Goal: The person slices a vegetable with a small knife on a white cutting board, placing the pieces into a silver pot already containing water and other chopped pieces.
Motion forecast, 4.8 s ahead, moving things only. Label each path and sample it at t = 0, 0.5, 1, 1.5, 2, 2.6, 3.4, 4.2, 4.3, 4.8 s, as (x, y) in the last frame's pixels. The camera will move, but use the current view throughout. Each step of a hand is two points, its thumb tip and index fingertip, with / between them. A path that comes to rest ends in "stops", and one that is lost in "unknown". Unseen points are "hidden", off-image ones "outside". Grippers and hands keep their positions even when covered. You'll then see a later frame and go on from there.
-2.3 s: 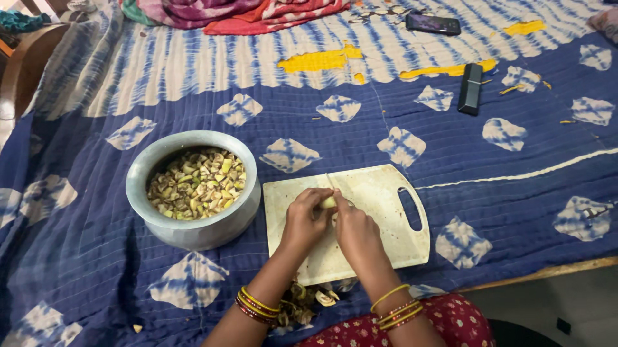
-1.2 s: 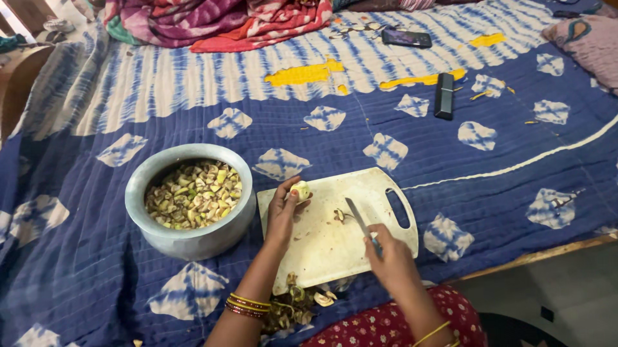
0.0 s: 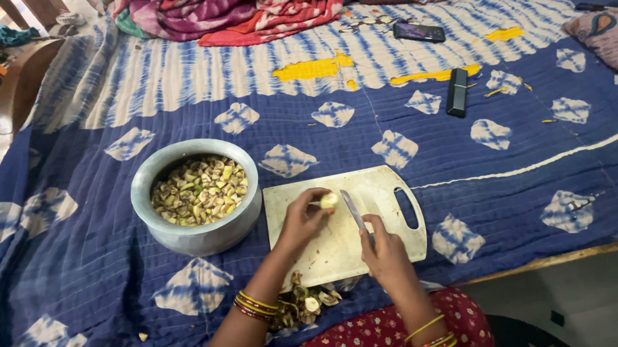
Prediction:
small knife with blue handle: (358, 220) (351, 218) (335, 198) (346, 233) (363, 234) (348, 218) (355, 245) (366, 204) (369, 202) (363, 203)
round pale green eggplant piece: (328, 200) (334, 205) (335, 206) (337, 206) (362, 202) stops
browned eggplant wedge: hidden hidden hidden hidden (334, 203) (331, 203) (332, 204) (335, 210) (335, 210) (315, 204)
left hand: (331, 211)/(327, 194) (337, 215)/(337, 197) (332, 214)/(334, 198) (330, 209)/(331, 198) (337, 206)/(331, 196) (336, 208)/(328, 203) (325, 209)/(331, 195) (333, 220)/(341, 206) (332, 218)/(339, 206) (323, 204)/(318, 193)
right hand: (361, 233)/(362, 222) (352, 231)/(360, 236) (344, 220)/(346, 218) (356, 262)/(358, 257) (365, 246)/(372, 251) (348, 231)/(356, 239) (362, 260)/(367, 264) (345, 215)/(348, 203) (346, 213)/(352, 202) (344, 221)/(357, 212)

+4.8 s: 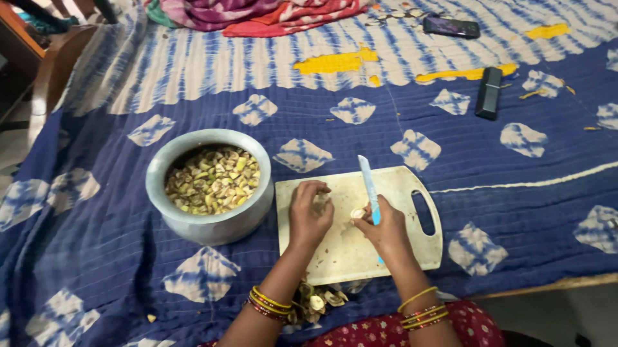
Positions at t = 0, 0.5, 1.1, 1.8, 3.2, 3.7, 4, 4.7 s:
small knife with blue handle: (373, 202) (385, 201) (381, 200) (352, 214) (350, 213) (349, 226) (352, 221) (345, 213)
browned eggplant wedge: (321, 201) (305, 208) stops
pale green eggplant slices: (358, 214) (370, 217) (350, 204) (342, 208) (342, 207) (339, 204) (344, 204) (343, 200)
left hand: (330, 202)/(326, 190) (365, 228)/(371, 209) (352, 211)/(349, 201) (341, 208)/(339, 207) (339, 211)/(341, 206) (336, 202)/(333, 201) (340, 206)/(345, 197) (338, 204)/(336, 199)
right hand: (351, 220)/(366, 212) (370, 205)/(377, 210) (379, 210)/(385, 216) (360, 235)/(362, 231) (353, 233)/(358, 232) (359, 253)/(360, 247) (359, 245)/(362, 242) (352, 239)/(354, 234)

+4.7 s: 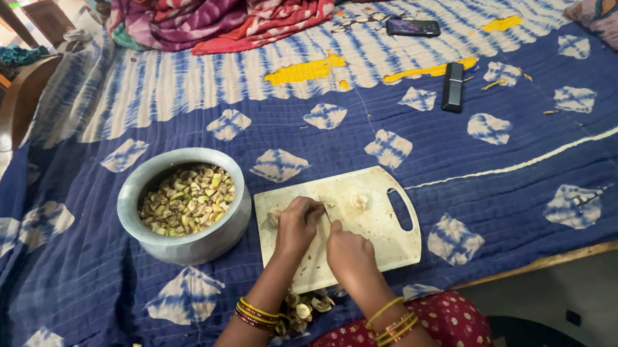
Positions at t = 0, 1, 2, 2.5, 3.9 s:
small knife with blue handle: (328, 218) (334, 221) (330, 222) (325, 215) (552, 211)
right hand: (337, 243)/(339, 238) (340, 239)/(347, 239) (335, 242)/(342, 243) (332, 236)/(335, 230) (563, 206)/(562, 200)

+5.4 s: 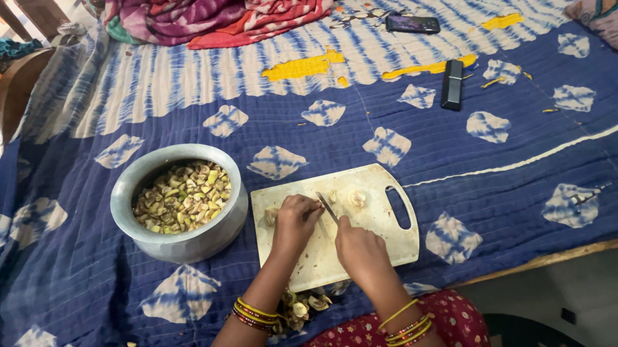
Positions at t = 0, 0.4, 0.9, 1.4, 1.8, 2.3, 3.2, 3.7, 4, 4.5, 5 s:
small knife with blue handle: (331, 213) (328, 211) (342, 239) (364, 207) (373, 225) (373, 219) (448, 184) (603, 108) (372, 203) (338, 209) (344, 224)
pale green eggplant slices: (325, 201) (327, 201) (326, 204) (332, 199) (334, 197) (338, 198) (327, 199) (334, 191) (327, 194) stops
left hand: (321, 211)/(318, 206) (320, 212)/(318, 209) (318, 212)/(316, 207) (343, 219)/(333, 192) (344, 208)/(336, 184) (334, 206)/(336, 199) (326, 203)/(323, 197) (331, 197)/(329, 190) (326, 197)/(319, 191) stops
right hand: (341, 232)/(347, 231) (335, 232)/(340, 226) (358, 266)/(358, 256) (361, 211)/(364, 220) (372, 231)/(374, 226) (373, 224)/(377, 220) (448, 191)/(439, 194) (615, 93)/(597, 107) (369, 207)/(370, 199) (343, 230)/(341, 204) (354, 251)/(349, 222)

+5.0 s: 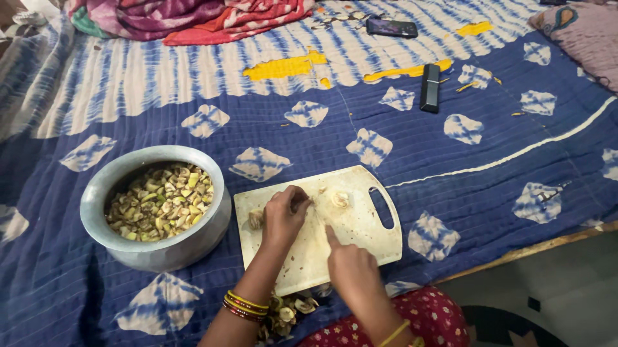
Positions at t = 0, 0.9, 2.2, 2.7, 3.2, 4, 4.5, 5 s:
small knife with blue handle: (326, 227) (364, 201) (366, 204) (423, 195) (413, 189) (401, 192) stops
pale green eggplant slices: (309, 200) (323, 200) (307, 216) (303, 221) hidden hidden hidden hidden
left hand: (309, 201)/(303, 196) (321, 210)/(327, 197) (300, 232)/(309, 224) (300, 231)/(304, 226) (193, 177)/(184, 168) (305, 231)/(303, 231) (306, 234)/(308, 230) (304, 240)/(307, 232)
right hand: (337, 254)/(331, 226) (357, 205)/(359, 178) (361, 208)/(363, 185) (415, 194)/(423, 174) (407, 193)/(414, 171) (396, 198)/(400, 176) (393, 196)/(397, 176) (397, 204)/(395, 198)

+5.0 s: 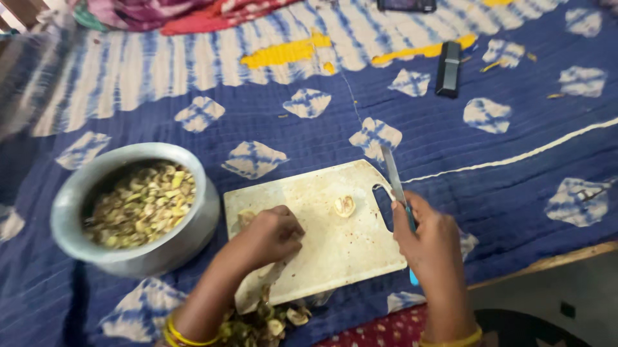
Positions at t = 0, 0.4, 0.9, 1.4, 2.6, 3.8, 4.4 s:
small knife with blue handle: (401, 199) (410, 183) (374, 190) (373, 205) (368, 214) (359, 212) (415, 204)
round pale green eggplant piece: (345, 205) (345, 205) (344, 210) (332, 213) (346, 199) (350, 193) (363, 194)
left hand: (296, 245)/(301, 235) (297, 257)/(305, 235) (346, 225)/(345, 208) (341, 219)/(335, 204) (346, 204)/(342, 195) (347, 196)/(340, 186) (362, 197)/(360, 187)
right hand: (395, 208)/(394, 201) (406, 197)/(403, 187) (373, 197)/(374, 194) (375, 213)/(377, 209) (372, 234)/(368, 208) (379, 241)/(364, 207) (412, 216)/(418, 222)

